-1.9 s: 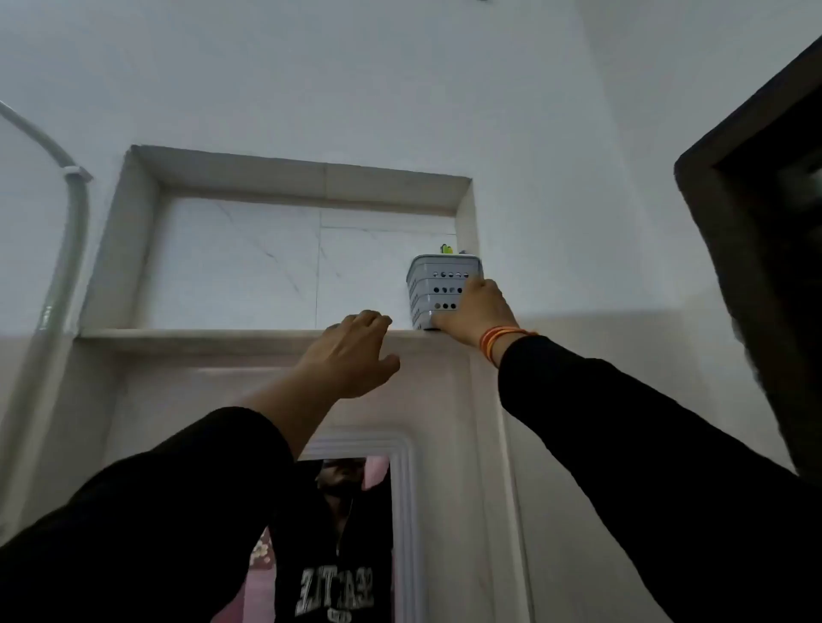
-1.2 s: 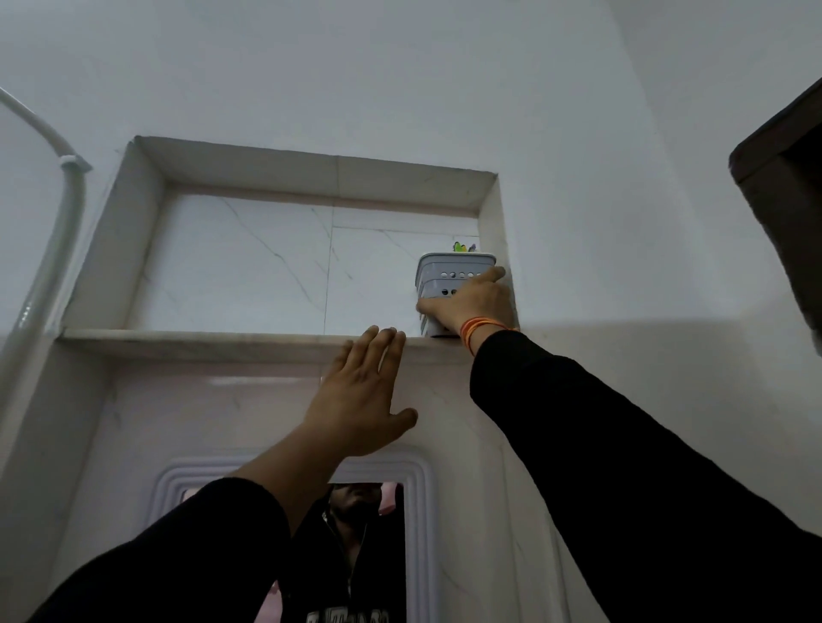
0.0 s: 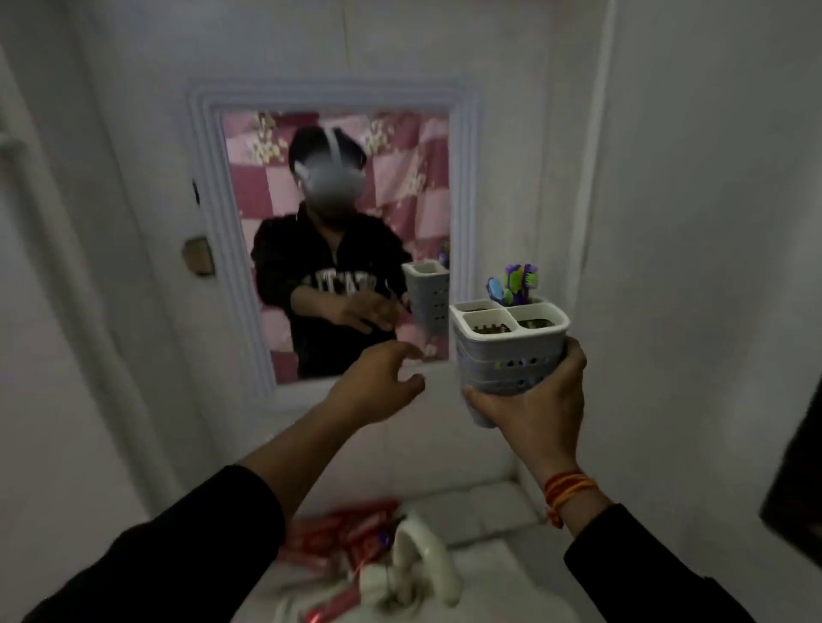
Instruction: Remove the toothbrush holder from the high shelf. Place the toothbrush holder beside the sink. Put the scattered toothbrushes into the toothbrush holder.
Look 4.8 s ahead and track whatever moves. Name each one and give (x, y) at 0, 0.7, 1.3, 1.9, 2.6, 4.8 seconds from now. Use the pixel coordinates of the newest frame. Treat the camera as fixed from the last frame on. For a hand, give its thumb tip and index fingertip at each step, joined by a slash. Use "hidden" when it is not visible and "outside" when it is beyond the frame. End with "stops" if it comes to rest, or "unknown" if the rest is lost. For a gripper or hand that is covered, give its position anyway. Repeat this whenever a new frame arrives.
gray four-compartment toothbrush holder: (509, 352) (479, 555) (477, 570) (485, 585) (483, 570) (484, 573)
purple tube with white cap: hidden (401, 533) (423, 497) (502, 555) hidden hidden
red toothpaste tube: hidden hidden hidden hidden (380, 522) (507, 569)
left hand: (422, 381)/(418, 358) (395, 536)/(387, 539) (431, 518)/(422, 494) (507, 558)/(496, 525) (376, 541)/(372, 529) (376, 544)/(381, 540)
right hand: (463, 396)/(551, 339) (439, 599)/(503, 539) (465, 609)/(489, 566) (464, 620)/(493, 565) (480, 622)/(495, 551) outside/(497, 561)

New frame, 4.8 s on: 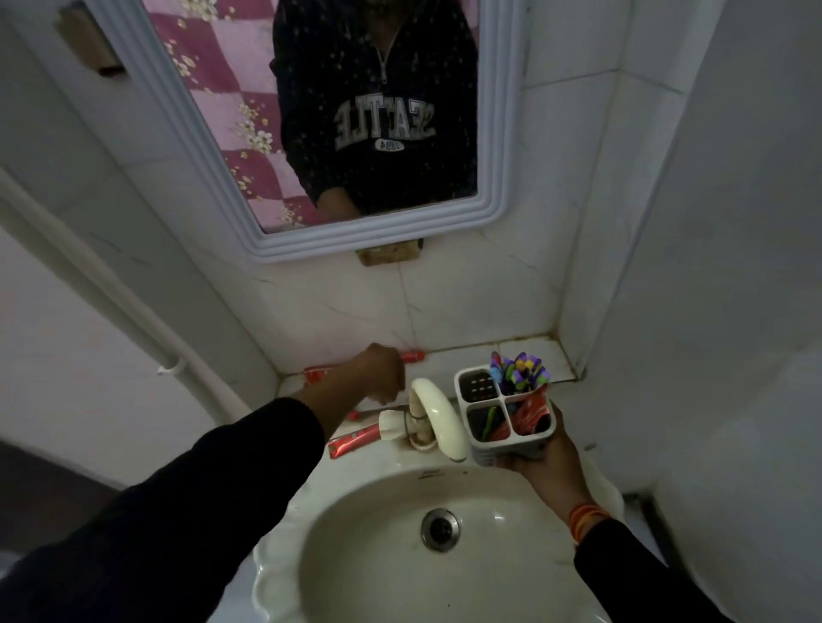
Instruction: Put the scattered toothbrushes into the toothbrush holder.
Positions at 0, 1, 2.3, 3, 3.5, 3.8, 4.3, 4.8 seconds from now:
red toothpaste tube: (355, 441) (471, 364) (498, 433) (495, 430) hidden hidden hidden hidden
red toothpaste tube: hidden hidden (313, 387) (434, 361) (479, 413) (478, 427) stops
red toothpaste tube: (403, 357) (403, 357) (403, 357) (403, 357) (403, 357) (403, 357) (399, 372) (448, 324)
left hand: (392, 386)/(399, 381) (458, 348)/(468, 338) (349, 395)/(356, 395) (461, 378)/(464, 363) (505, 376)/(484, 384) (400, 356)/(394, 357) (389, 369)/(391, 359) (450, 333)/(442, 319)
right hand: (498, 468)/(520, 405) (497, 431)/(513, 403) (492, 466)/(514, 408) (491, 464)/(515, 406) (493, 468)/(520, 404) (492, 466)/(519, 405) (492, 459)/(510, 410) (495, 446)/(511, 406)

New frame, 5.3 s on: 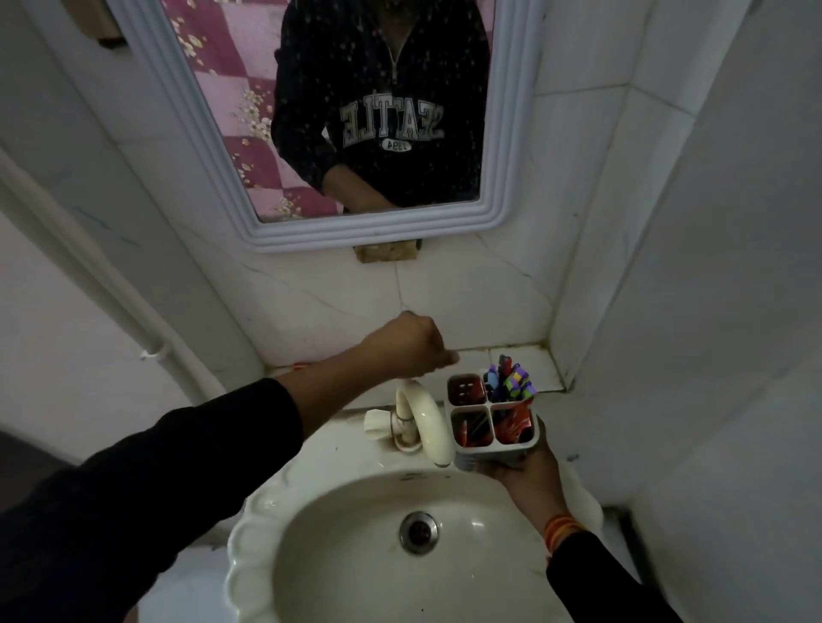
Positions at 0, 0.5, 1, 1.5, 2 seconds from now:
red toothpaste tube: (319, 371) (322, 376) (381, 359) (467, 394) (476, 380)
left hand: (454, 356)/(430, 367) (334, 377)/(342, 374) (391, 369)/(383, 350) (477, 375)/(466, 375) (465, 365)/(467, 371)
right hand: (472, 462)/(505, 412) (467, 469)/(497, 417) (467, 462)/(498, 409) (479, 472)/(500, 415) (492, 455)/(507, 410)

